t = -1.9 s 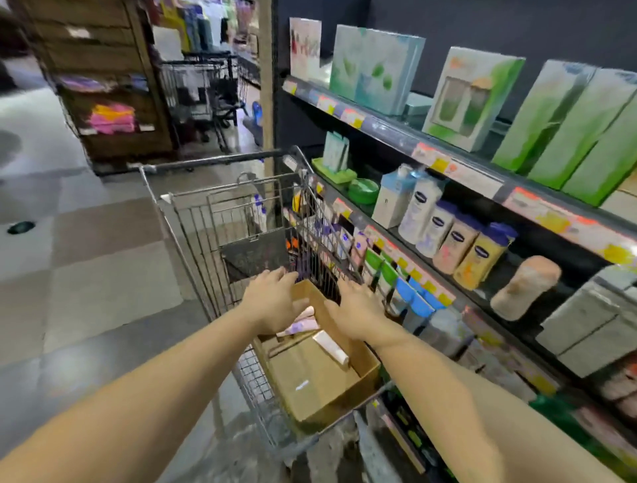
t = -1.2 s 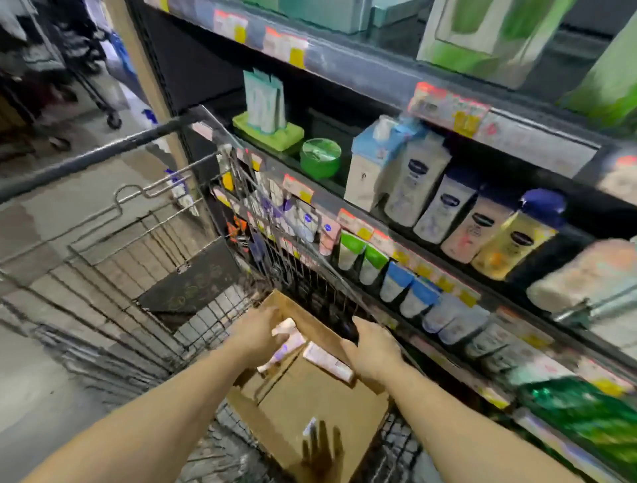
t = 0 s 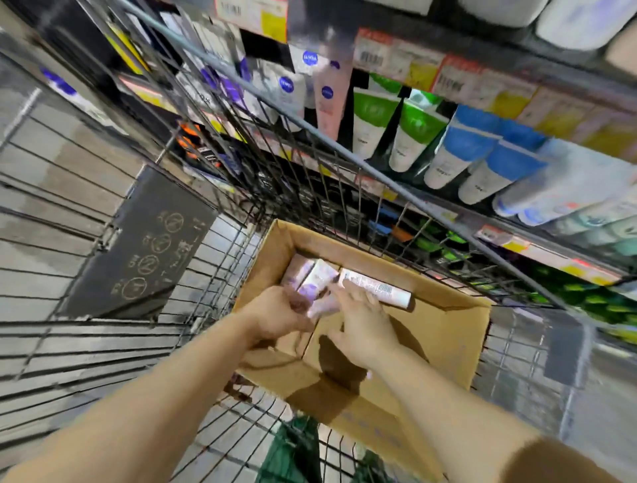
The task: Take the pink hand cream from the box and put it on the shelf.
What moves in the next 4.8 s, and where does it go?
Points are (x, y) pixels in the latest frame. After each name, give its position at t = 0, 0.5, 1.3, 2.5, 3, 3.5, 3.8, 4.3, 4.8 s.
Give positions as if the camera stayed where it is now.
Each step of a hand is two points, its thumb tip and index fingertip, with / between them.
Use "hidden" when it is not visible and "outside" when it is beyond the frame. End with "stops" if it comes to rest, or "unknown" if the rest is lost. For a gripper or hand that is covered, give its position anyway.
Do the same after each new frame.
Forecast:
pink hand cream tube: (321, 307) (374, 332) (448, 329) hidden hidden hidden hidden hidden hidden
pink hand cream tube: (315, 283) (313, 281) (432, 312) hidden hidden hidden hidden hidden hidden
left hand: (317, 324)/(310, 316) (310, 318)/(297, 299) (460, 384)/(453, 356) unknown
right hand: (333, 321)/(327, 281) (368, 329)/(370, 323) (451, 332)/(453, 327) unknown

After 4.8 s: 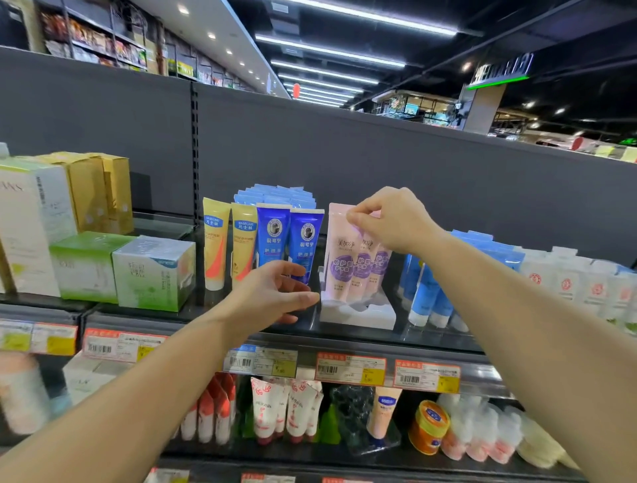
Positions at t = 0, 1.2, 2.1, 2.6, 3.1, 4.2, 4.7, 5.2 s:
left hand: (318, 295)/(308, 271) outside outside outside outside outside outside outside
right hand: (350, 209)/(347, 215) outside/(10, 469) outside outside outside outside outside unknown

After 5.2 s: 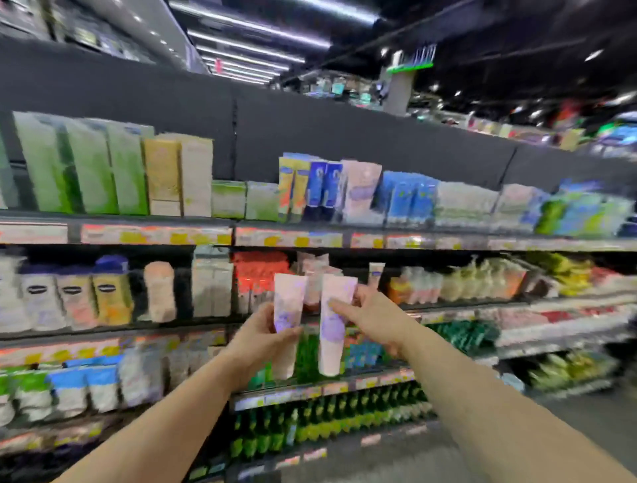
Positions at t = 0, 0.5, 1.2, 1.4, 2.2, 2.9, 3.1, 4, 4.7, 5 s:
pink hand cream tube: (334, 325) (395, 249) (378, 181) (378, 185) (377, 192) stops
pink hand cream tube: (287, 324) (347, 247) (345, 202) (348, 200) (367, 189) stops
left hand: (302, 336)/(294, 322) (359, 245)/(356, 247) (357, 197)/(355, 197) (362, 192)/(356, 194) (380, 188)/(374, 180) (358, 204)/(354, 199) (359, 206)/(355, 199) (361, 209)/(353, 202) (357, 215)/(347, 207) (357, 215)/(347, 207)
right hand: (325, 303)/(328, 305) (396, 237)/(399, 233) (381, 161)/(379, 162) (379, 166)/(380, 167) (374, 161)/(373, 162) (376, 158)/(377, 162) (375, 162)/(376, 166) (379, 164)/(375, 165) (389, 214)/(384, 218) (384, 221)/(386, 231)

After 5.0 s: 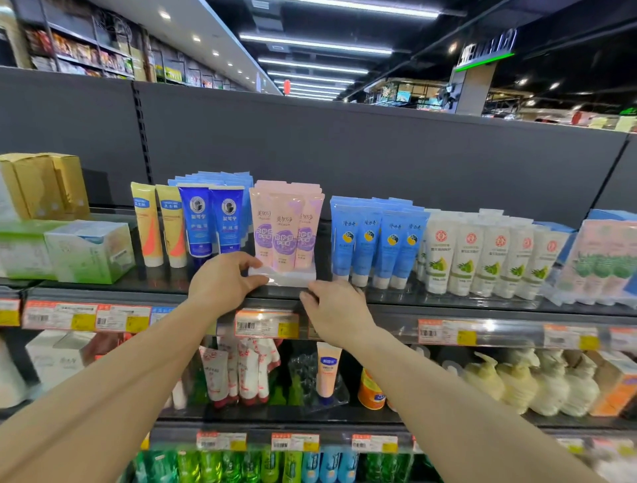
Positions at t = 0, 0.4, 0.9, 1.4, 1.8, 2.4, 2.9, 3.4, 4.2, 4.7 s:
left hand: (265, 274)/(257, 258) (265, 276)/(255, 255) (386, 301)/(379, 282) (534, 311)/(517, 288) (536, 279)/(515, 252) (521, 261)/(500, 217) (520, 266)/(507, 215) (520, 266)/(506, 213) (620, 227)/(599, 205) (609, 222)/(606, 224)
right hand: (304, 289)/(312, 306) (306, 290)/(314, 301) (422, 303)/(418, 296) (596, 298)/(579, 290) (588, 294)/(569, 292) (533, 308)/(516, 298) (531, 307)/(515, 302) (555, 297)/(540, 297) outside/(633, 204) (630, 226)/(610, 224)

